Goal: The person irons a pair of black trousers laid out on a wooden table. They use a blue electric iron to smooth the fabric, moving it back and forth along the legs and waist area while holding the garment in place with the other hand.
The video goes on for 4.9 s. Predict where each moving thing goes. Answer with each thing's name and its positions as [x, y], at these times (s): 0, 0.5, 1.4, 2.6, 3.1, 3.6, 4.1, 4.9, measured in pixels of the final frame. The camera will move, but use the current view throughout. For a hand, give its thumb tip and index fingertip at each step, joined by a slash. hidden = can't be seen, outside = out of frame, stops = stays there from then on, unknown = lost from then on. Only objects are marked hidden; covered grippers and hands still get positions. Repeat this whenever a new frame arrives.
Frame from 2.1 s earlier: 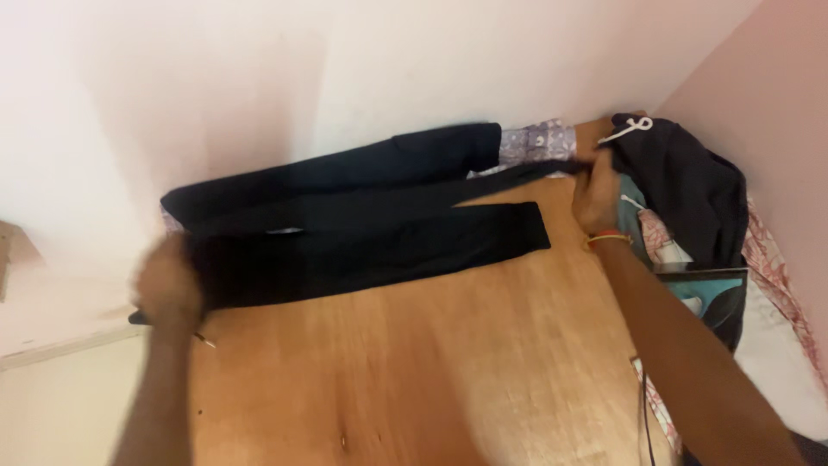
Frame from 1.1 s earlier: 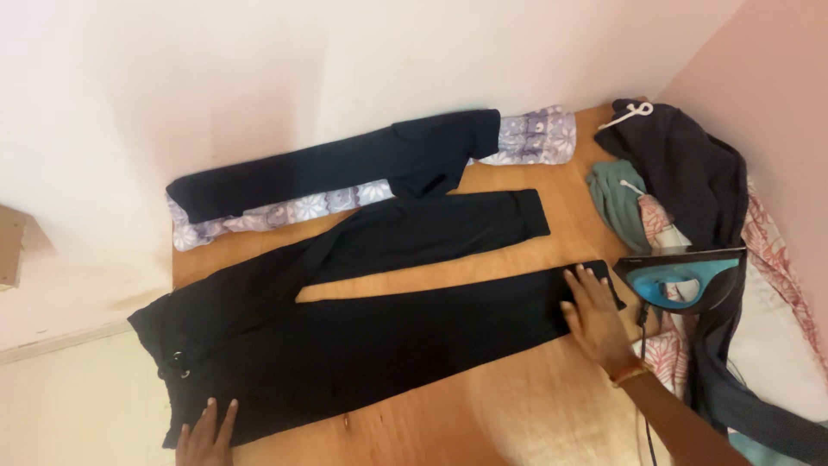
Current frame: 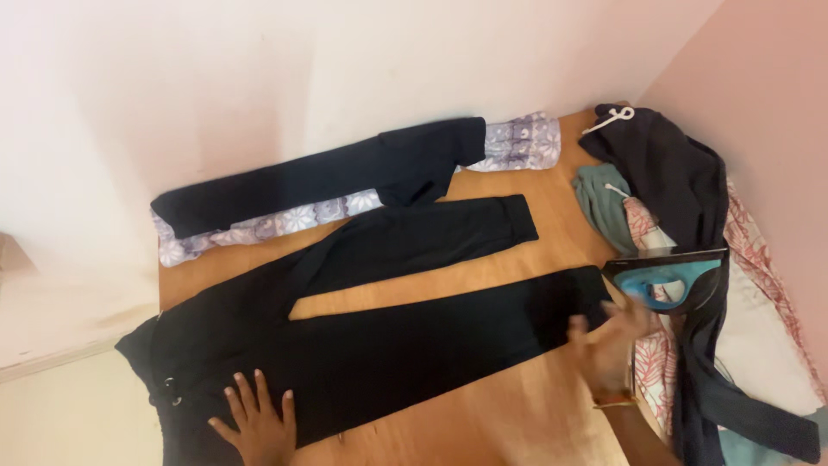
blue electric iron: [664, 280] [623, 278] [510, 355] [529, 347] [367, 367] [528, 314] [349, 356] [329, 415]
left hand: [288, 393]/[255, 372] [299, 390]/[274, 366] [299, 395]/[281, 368] [297, 398]/[279, 367] [297, 400]/[279, 368] [298, 395]/[280, 366] [295, 383]/[280, 354] [224, 437]/[206, 406]
right hand: [577, 314]/[614, 296] [630, 285]/[642, 266] [519, 362]/[519, 338] [534, 352]/[528, 329] [350, 381]/[362, 357] [530, 321]/[535, 300] [326, 351]/[349, 335] [345, 434]/[354, 403]

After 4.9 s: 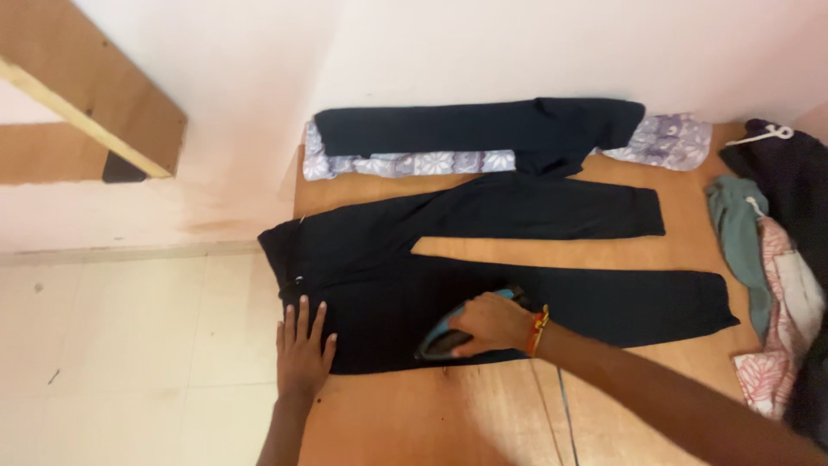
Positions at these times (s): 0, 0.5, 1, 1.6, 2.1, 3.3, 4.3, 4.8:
blue electric iron: [471, 328] [461, 324] [429, 323] [403, 329] [409, 320] [467, 348] [519, 348] [513, 336]
left hand: [334, 333]/[322, 302] [333, 333]/[321, 302] [331, 334]/[318, 304] [321, 335]/[307, 304] [320, 331]/[308, 304] [315, 335]/[308, 307] [316, 332]/[312, 305] [371, 310]/[362, 289]
right hand: [456, 355]/[463, 332] [443, 348]/[456, 323] [406, 336]/[420, 315] [380, 347]/[396, 323] [385, 337]/[400, 315] [453, 374]/[464, 350] [507, 368]/[513, 344] [493, 337]/[508, 318]

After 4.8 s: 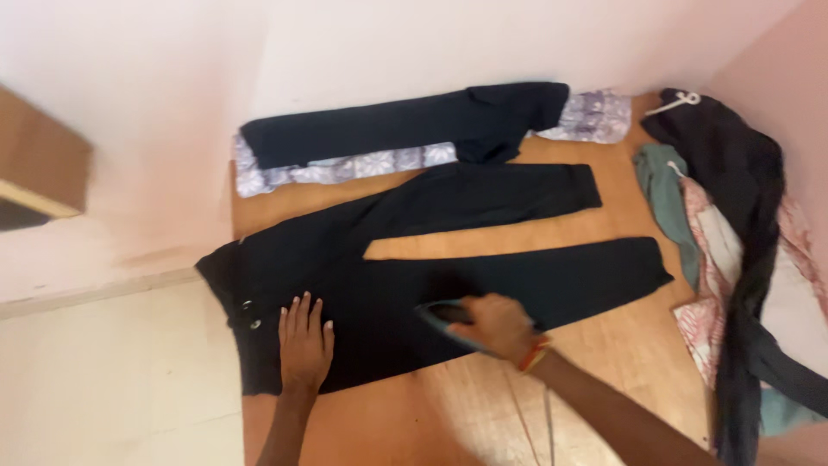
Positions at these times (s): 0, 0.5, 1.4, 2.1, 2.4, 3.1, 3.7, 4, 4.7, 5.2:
blue electric iron: [468, 325] [626, 293] [610, 323] [557, 315] [527, 293] [559, 293] [684, 319] [675, 304] [528, 337] [505, 339]
left hand: [326, 320]/[315, 300] [512, 303]/[507, 271] [515, 305]/[507, 269] [512, 303]/[503, 267] [488, 291]/[480, 261] [421, 302]/[402, 269] [417, 303]/[399, 270] [414, 298]/[390, 267] [454, 322]/[433, 286] [458, 325]/[446, 286]
right hand: [450, 328]/[462, 308] [625, 257]/[640, 280] [607, 297]/[623, 306] [545, 288]/[560, 294] [515, 264]/[532, 269] [555, 262]/[570, 268] [656, 337]/[667, 330] [649, 321]/[659, 315] [521, 317]/[531, 315] [489, 309]/[506, 314]

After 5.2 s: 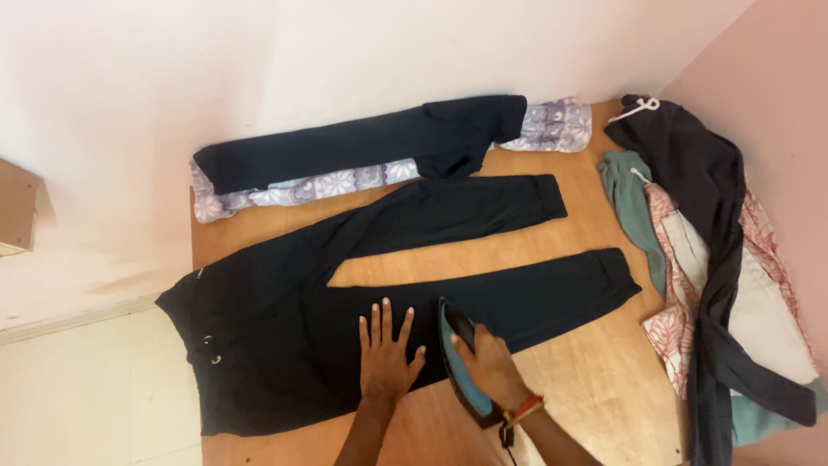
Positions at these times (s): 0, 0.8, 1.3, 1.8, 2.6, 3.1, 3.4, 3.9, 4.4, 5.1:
blue electric iron: [471, 362] [404, 335] [389, 319] [573, 308] [603, 267] [410, 365] [530, 327] [412, 346] [528, 298] [362, 340]
left hand: [424, 349]/[411, 309] [380, 354]/[367, 322] [330, 357]/[310, 328] [330, 358]/[310, 327] [332, 355]/[307, 327] [338, 359]/[327, 328] [339, 358]/[328, 326] [330, 357]/[324, 326] [322, 369]/[310, 340] [297, 407]/[251, 381]
right hand: [454, 333]/[472, 335] [385, 311]/[407, 316] [369, 296]/[392, 297] [555, 334]/[565, 316] [594, 298]/[608, 277] [382, 397]/[404, 372] [509, 344]/[518, 324] [382, 376]/[402, 352] [505, 308]/[519, 287] [329, 358]/[356, 337]

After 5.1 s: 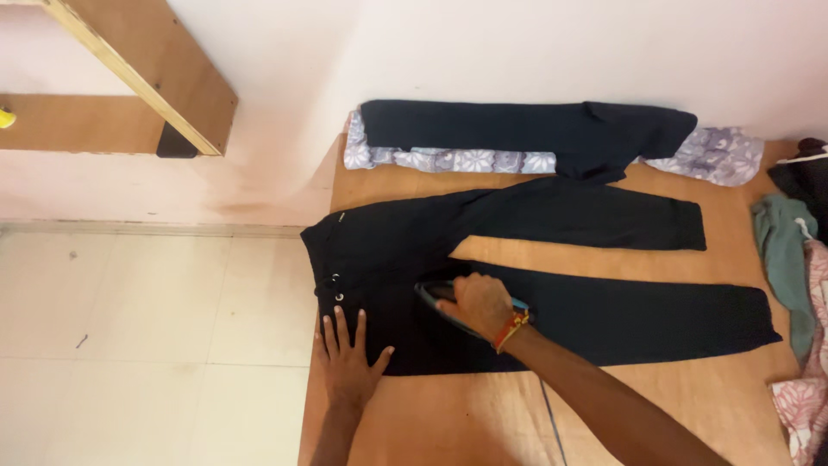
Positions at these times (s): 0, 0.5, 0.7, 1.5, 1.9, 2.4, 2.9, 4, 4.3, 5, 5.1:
blue electric iron: [468, 306] [437, 308] [438, 328] [585, 321] [790, 375] [806, 353] [799, 351] [809, 335] outside outside outside
left hand: [392, 348]/[359, 312] [379, 341]/[355, 310] [371, 340]/[352, 311] [378, 331]/[353, 304] [578, 328]/[581, 293] [678, 330]/[678, 290] [676, 330]/[674, 288] [673, 316]/[675, 280] [668, 317]/[671, 285] [653, 322]/[660, 294] [619, 325]/[626, 299]
right hand: [435, 312]/[463, 301] [408, 320]/[431, 303] [415, 349]/[435, 324] [547, 318]/[569, 298] [764, 336]/[779, 320] [762, 321]/[774, 308] [757, 322]/[771, 313] [755, 319]/[767, 309] [809, 283]/[813, 275] outside outside

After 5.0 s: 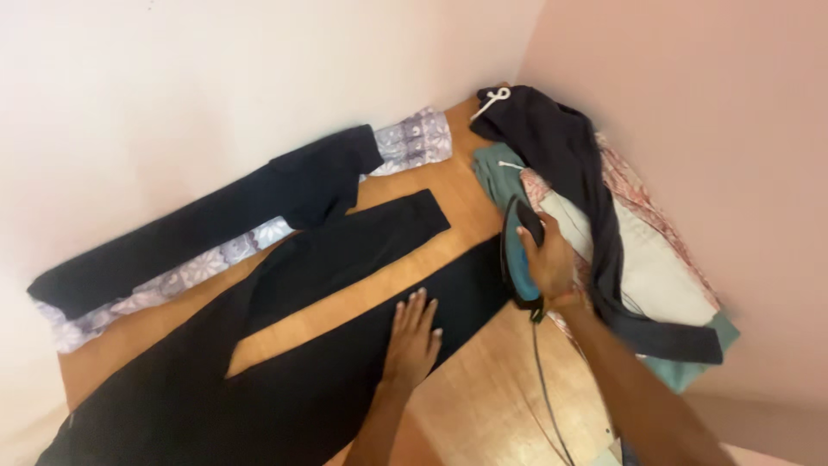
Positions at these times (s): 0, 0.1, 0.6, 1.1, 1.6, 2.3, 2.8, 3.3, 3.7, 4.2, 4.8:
black trousers: [286, 388] [286, 388] [286, 388] [286, 388] [286, 388] [286, 388] [297, 405] [292, 403] [307, 386] stops
blue electric iron: [521, 254] [535, 267] [572, 289] [575, 284] [562, 275] stops
left hand: [436, 329]/[429, 300] [411, 352]/[405, 323] [401, 385]/[395, 355] [295, 431]/[284, 407] [300, 436]/[285, 411] [223, 463]/[181, 456] [227, 439]/[200, 426] [233, 423]/[227, 414] [238, 414]/[241, 410] [219, 424]/[187, 392] [267, 440]/[272, 425]
right hand: [521, 230]/[541, 213] [540, 272]/[563, 254] [553, 306]/[563, 296] [568, 301]/[571, 294] [553, 290]/[559, 291] [467, 280]/[486, 245] [443, 220]/[434, 200] [459, 188]/[456, 181] [469, 223]/[462, 210] [430, 243]/[435, 208] [440, 271]/[436, 252]

